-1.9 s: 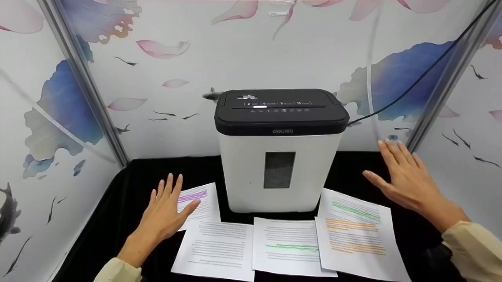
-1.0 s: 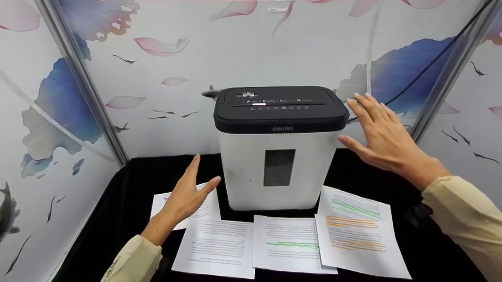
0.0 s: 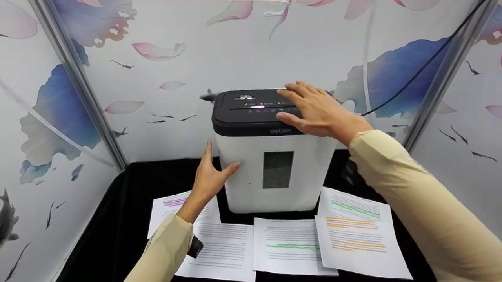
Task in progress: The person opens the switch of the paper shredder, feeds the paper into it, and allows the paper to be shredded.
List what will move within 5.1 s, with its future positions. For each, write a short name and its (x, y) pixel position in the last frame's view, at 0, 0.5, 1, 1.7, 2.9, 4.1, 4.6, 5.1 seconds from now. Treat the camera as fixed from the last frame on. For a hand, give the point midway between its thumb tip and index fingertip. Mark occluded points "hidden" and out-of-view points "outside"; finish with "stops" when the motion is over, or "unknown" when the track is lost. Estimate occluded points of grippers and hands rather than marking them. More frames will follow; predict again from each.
left hand: (228, 152) (231, 149) (232, 150) (232, 151) (233, 151) (248, 172) (274, 189) (300, 208)
right hand: (282, 106) (257, 100) (245, 99) (243, 101) (250, 103) (284, 114) (307, 129) (331, 147)

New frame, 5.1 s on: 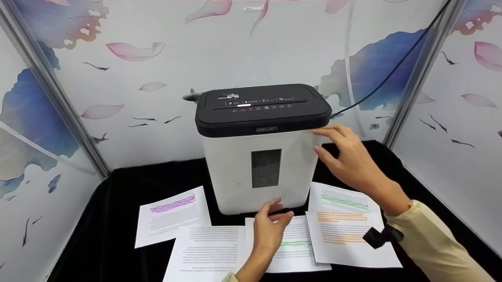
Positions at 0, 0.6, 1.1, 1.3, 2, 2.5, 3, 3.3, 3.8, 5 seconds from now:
orange-highlighted paper sheet: (350, 238) (350, 238) (350, 238) (350, 238) (349, 239) (351, 238) (348, 235) (341, 229) (325, 212) (290, 165)
left hand: (290, 205) (308, 217) (313, 226) (316, 230) (316, 237) (319, 239) (313, 237) (304, 231) (286, 219) (248, 177)
right hand: (318, 143) (342, 173) (357, 195) (364, 203) (380, 230) (382, 238) (380, 232) (372, 227) (357, 212) (328, 163)

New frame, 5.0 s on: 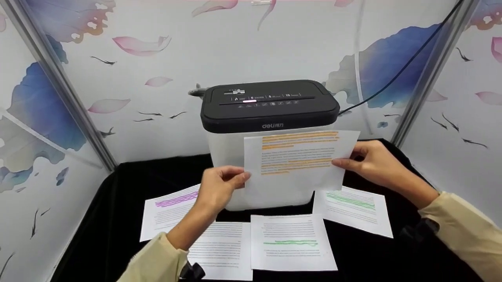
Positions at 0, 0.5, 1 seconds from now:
orange-highlighted paper sheet: (296, 162) (285, 135) (275, 104)
left hand: (253, 174) (240, 148) (227, 117)
right hand: (335, 161) (326, 136) (315, 103)

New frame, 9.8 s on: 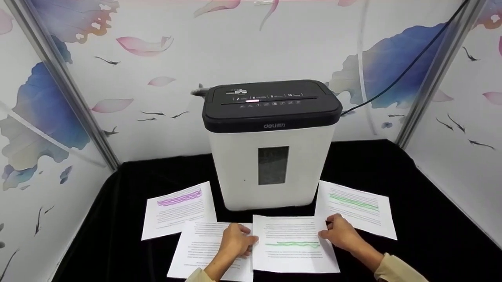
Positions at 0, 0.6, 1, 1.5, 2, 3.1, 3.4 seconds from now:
green-highlighted paper sheet: (293, 244) (293, 246) (291, 243) (286, 226) (282, 211) (273, 153) (269, 129)
left hand: (258, 235) (260, 241) (257, 235) (253, 224) (248, 210) (229, 156) (221, 136)
right hand: (328, 227) (326, 233) (323, 240) (322, 224) (320, 208) (315, 149) (313, 126)

